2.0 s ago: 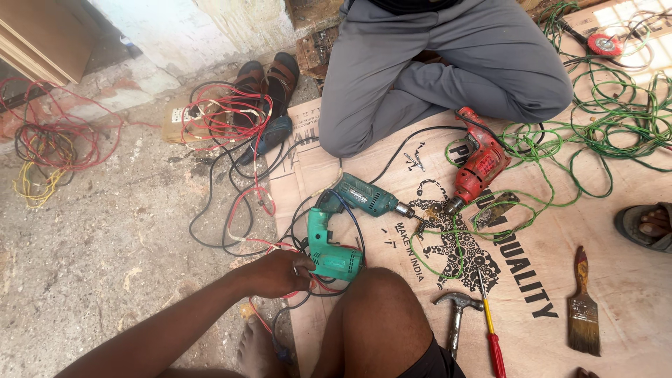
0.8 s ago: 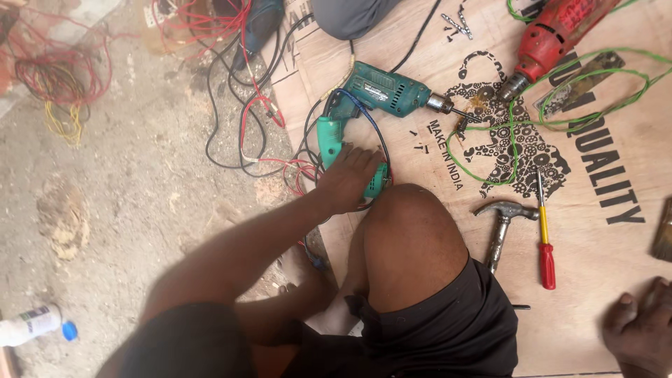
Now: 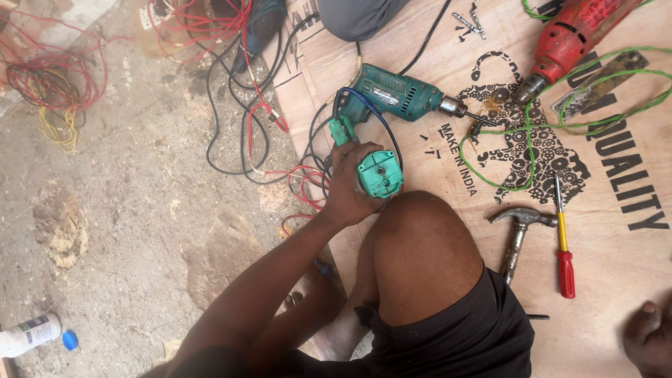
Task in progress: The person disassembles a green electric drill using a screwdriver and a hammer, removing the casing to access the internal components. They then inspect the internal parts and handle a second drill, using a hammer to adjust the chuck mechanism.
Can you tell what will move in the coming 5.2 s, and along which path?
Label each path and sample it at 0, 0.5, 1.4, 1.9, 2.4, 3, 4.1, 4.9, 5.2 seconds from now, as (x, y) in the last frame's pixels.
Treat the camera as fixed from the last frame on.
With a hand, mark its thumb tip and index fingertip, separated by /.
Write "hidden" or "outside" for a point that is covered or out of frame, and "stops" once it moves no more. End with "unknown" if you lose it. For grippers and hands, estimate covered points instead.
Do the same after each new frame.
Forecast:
light green drill body: (370, 168) (385, 161) (370, 140) (362, 131) (375, 145) stops
left hand: (397, 192)/(378, 147) (396, 192)/(403, 165) (417, 165)/(403, 117) (426, 157)/(402, 107) (392, 128)/(372, 85) (290, 190)/(287, 160) (296, 184)/(292, 154) (293, 188)/(291, 160) (293, 189)/(290, 161)
right hand: (636, 315)/(671, 307) (636, 320)/(671, 311) (639, 312)/outside (645, 296)/outside (637, 276)/(668, 271) (631, 272)/(668, 263) (638, 268)/outside (622, 262)/(648, 241) (621, 256)/(665, 241)

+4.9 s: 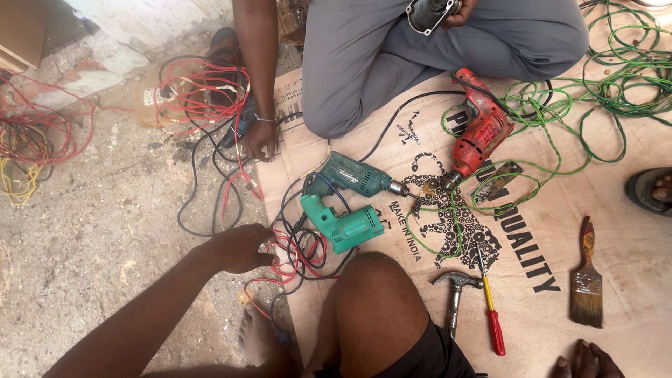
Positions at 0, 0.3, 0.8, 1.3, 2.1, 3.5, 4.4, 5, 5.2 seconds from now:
black gear housing with chuck: (432, 13) (432, 13) (432, 13) (432, 13) (432, 13) (499, 232) (497, 251) (511, 267) (518, 269)
left hand: (273, 262)/(273, 239) (273, 263)/(272, 240) (271, 264)/(271, 241) (272, 264)/(271, 241) (620, 147)/(542, 83) (485, 268)/(491, 204) (486, 284)/(492, 224) (492, 288)/(510, 224) (499, 291)/(520, 224)
right hand: (556, 344)/(570, 324) (552, 336)/(579, 322) (550, 336)/(583, 324) (556, 336)/(580, 325) (561, 371)/(582, 355) (562, 369)/(581, 356) (572, 371)/(593, 361) (568, 369)/(588, 356) (569, 370)/(590, 357)

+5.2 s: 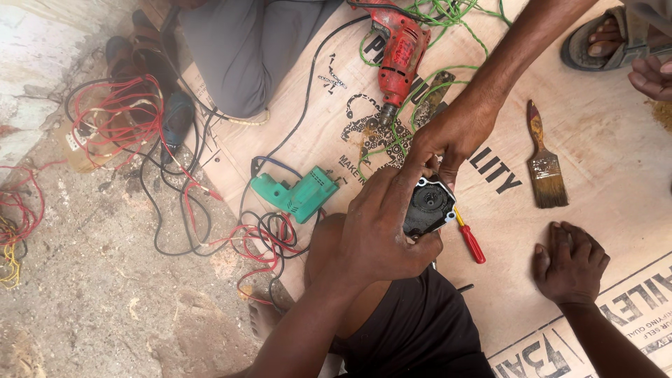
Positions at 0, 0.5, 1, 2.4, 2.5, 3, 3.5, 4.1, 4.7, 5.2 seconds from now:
black gear housing with chuck: (427, 207) (449, 201) (448, 187) (602, 148) (602, 148) hidden hidden hidden hidden hidden
left hand: (427, 227)/(421, 155) (452, 225)/(438, 155) (454, 213)/(434, 140) (218, 206)/(199, 167) (205, 221)/(187, 196) (234, 241)/(230, 223) (237, 247)/(232, 228) (218, 265)/(215, 249) (194, 292)/(197, 270) (191, 291)/(196, 270)
right hand: (542, 248)/(558, 229) (541, 251)/(555, 229) (545, 252)/(559, 229) (548, 248)/(564, 226) (548, 249)/(564, 226) (556, 242)/(574, 218) (556, 234)/(574, 210) (565, 227)/(582, 202) (565, 219)/(583, 193) (564, 219)/(584, 193)

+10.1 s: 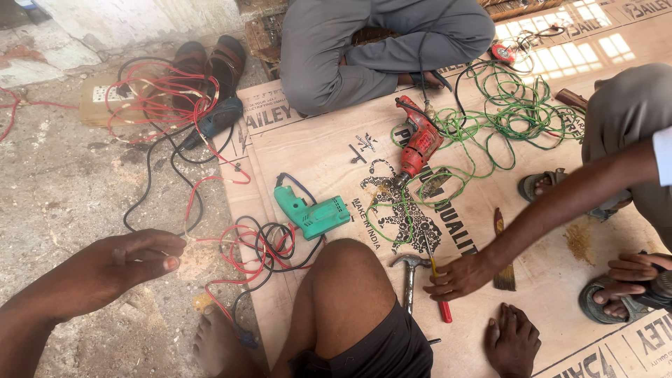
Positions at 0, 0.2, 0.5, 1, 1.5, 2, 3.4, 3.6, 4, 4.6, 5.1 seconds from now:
dark teal electric drill: hidden hidden hidden hidden (563, 53) (563, 53) (517, 109) (511, 107) (457, 153) (339, 280) (330, 263)
left hand: (181, 259)/(177, 250) (175, 259)/(180, 246) (174, 258)/(178, 246) (167, 259)/(174, 247) (165, 262)/(168, 250) (155, 266)/(160, 252) unknown
right hand: (492, 316)/(505, 298) (492, 317)/(505, 299) (490, 318)/(503, 301) (493, 322)/(507, 304) (496, 322)/(510, 305) (495, 318)/(506, 303) (523, 152)/(546, 139) (509, 138)/(526, 136) (495, 213)/(497, 207) outside (376, 264)/(377, 266)

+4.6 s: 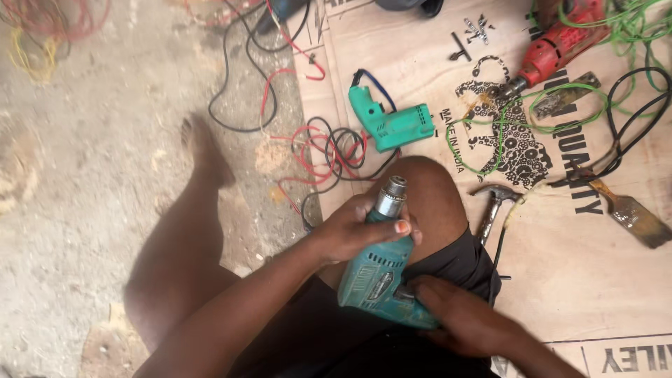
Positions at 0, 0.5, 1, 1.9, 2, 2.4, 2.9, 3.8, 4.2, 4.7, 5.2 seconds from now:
dark teal electric drill: (376, 271) (368, 257) (358, 259) (351, 244) (352, 243) (363, 230) (387, 219) (364, 245) (362, 256) stops
steel claw hammer: (490, 215) (490, 215) (490, 215) (490, 215) (490, 215) (490, 215) (490, 215) (554, 251) (623, 237) (577, 263) (560, 301)
left hand: (410, 232)/(411, 228) (439, 238)/(435, 213) (441, 237)/(428, 207) (437, 239)/(419, 203) (438, 236)/(419, 203) (439, 226)/(425, 198) (433, 223)/(426, 208) (404, 200)/(421, 209) (417, 216)/(429, 216) (432, 237)/(433, 216) (432, 239)/(431, 214)
right hand: (429, 334)/(412, 295) (436, 206)/(437, 203) (447, 204)/(444, 187) (510, 200)/(502, 192) (499, 196)/(489, 193) (437, 182)/(436, 180) (475, 200)/(466, 185) (551, 251)/(533, 239) (609, 236)/(621, 236) (558, 299)/(564, 267) (525, 287)/(526, 272)

